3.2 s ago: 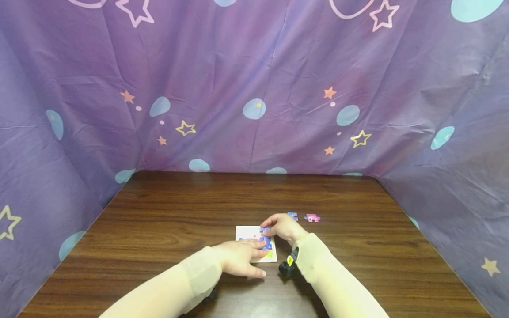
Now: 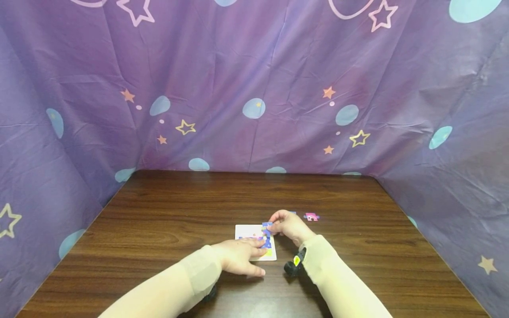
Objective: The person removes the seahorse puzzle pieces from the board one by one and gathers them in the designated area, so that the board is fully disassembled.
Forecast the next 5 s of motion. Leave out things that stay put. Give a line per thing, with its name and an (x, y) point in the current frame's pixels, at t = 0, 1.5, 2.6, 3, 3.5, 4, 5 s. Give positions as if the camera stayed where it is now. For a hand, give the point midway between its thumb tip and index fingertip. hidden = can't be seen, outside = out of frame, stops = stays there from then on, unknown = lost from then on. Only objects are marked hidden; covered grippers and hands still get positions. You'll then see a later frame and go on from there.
dark blue corner puzzle piece: (267, 228) (326, 214) (330, 219) stops
right hand: (276, 224) (332, 210) (336, 214) (312, 211) (276, 234) stops

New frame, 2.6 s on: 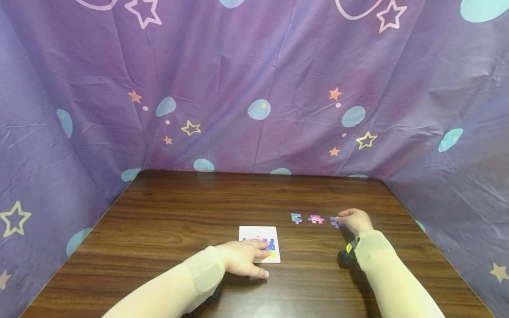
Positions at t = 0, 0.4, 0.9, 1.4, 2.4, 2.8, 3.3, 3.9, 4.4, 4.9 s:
right hand: (342, 216) (317, 214) (280, 236) (278, 238) (278, 237) (265, 230) (255, 240) stops

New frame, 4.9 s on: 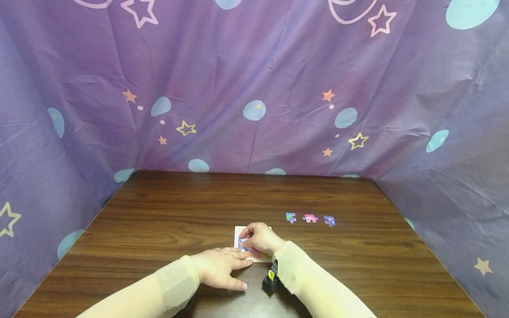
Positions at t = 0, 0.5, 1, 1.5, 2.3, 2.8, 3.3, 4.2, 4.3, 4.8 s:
right hand: (249, 242) (248, 242) (248, 241) (249, 239) (250, 239) (251, 239) (251, 239) (251, 239) (251, 239) (253, 228)

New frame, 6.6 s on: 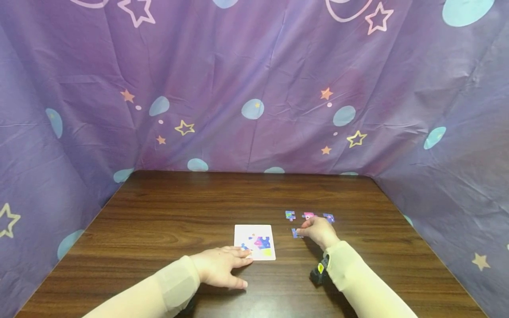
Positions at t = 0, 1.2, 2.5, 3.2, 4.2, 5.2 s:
right hand: (307, 229) (260, 236) stops

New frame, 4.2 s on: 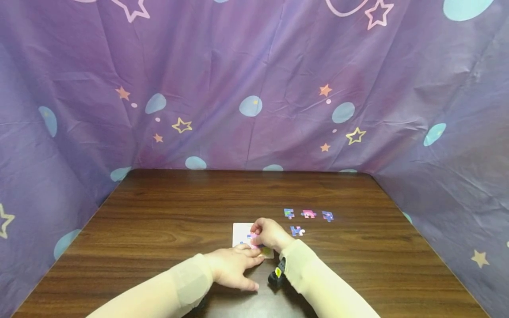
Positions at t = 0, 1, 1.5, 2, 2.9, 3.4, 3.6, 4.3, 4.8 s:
pink and white center puzzle piece: (253, 238) (252, 236) (253, 235) (253, 234) (253, 235) (253, 235) (254, 233) (265, 229) (295, 224)
right hand: (260, 236) (259, 235) (259, 234) (259, 232) (259, 233) (259, 233) (259, 230) (271, 222) (301, 218)

